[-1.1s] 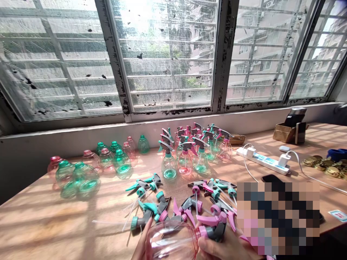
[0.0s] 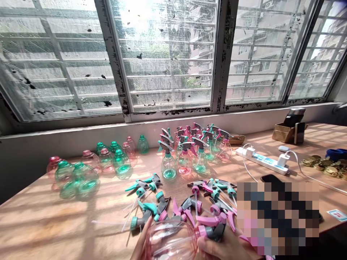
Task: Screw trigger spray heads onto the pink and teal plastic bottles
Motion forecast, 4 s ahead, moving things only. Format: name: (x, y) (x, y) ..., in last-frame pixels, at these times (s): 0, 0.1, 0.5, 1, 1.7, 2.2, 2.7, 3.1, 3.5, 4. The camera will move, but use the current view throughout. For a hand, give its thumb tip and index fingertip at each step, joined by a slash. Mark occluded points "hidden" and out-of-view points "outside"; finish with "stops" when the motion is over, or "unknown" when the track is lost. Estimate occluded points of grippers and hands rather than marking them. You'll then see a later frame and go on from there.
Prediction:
pink plastic bottle: (171, 240) (171, 240) (171, 241) (171, 240) (171, 241) (171, 243) (171, 247) (170, 252) (177, 256) (150, 191)
pink and grey trigger spray head: (213, 227) (213, 227) (212, 228) (213, 227) (213, 228) (214, 226) (216, 224) (220, 228) (221, 230) (233, 194)
left hand: (147, 213)/(154, 210) (148, 214)/(154, 211) (156, 208)/(167, 204) unknown
right hand: (196, 241)/(204, 243) (196, 242)/(201, 241) (197, 241)/(199, 237) (197, 237)/(202, 249) (197, 239)/(202, 251) (197, 240)/(203, 251) (198, 238)/(210, 251) (202, 250)/(205, 239) (210, 242)/(208, 248) (202, 208)/(198, 205)

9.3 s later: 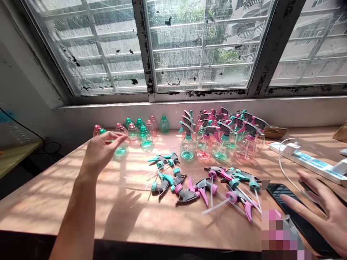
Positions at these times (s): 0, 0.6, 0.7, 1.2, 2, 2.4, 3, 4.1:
pink plastic bottle: (121, 134) (130, 138) (130, 138) (134, 140) (196, 196) (197, 225) (193, 217) (181, 213)
pink and grey trigger spray head: (204, 187) (204, 187) (204, 187) (204, 187) (218, 158) (228, 138) (273, 198) (225, 215)
left hand: (129, 138)/(125, 141) (136, 128)/(135, 123) (137, 128)/(135, 123) (139, 129)/(136, 126) (201, 213)/(197, 174) (205, 259)/(196, 200) (199, 248)/(191, 196) (175, 234)/(169, 187)

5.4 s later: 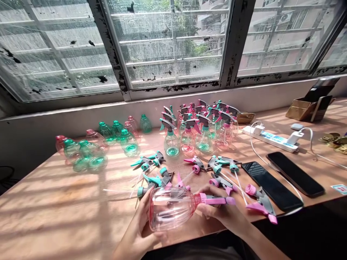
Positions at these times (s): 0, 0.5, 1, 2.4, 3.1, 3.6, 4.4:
left hand: (162, 229)/(154, 188) (162, 236)/(155, 187) (159, 239)/(153, 188) (160, 242)/(151, 188) (161, 240)/(156, 189) (161, 241)/(156, 188) (163, 232)/(157, 188)

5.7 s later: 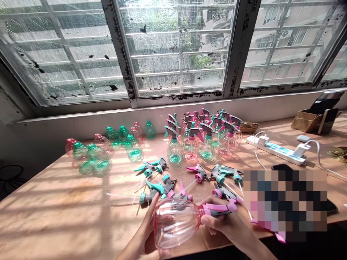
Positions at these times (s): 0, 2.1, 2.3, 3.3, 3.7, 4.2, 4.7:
left hand: (162, 250)/(155, 195) (164, 250)/(157, 194) (165, 250)/(158, 193) (160, 248)/(157, 194) (161, 246)/(156, 195) (161, 240)/(156, 195) (162, 244)/(158, 195)

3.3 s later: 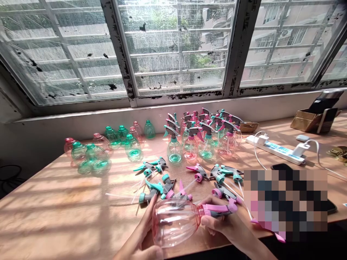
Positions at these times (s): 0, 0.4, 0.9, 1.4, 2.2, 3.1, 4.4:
left hand: (160, 249)/(156, 194) (160, 246)/(156, 195) (160, 240)/(156, 195) (162, 244)/(157, 195) (163, 255)/(159, 197) (160, 248)/(157, 196) (159, 247)/(157, 196)

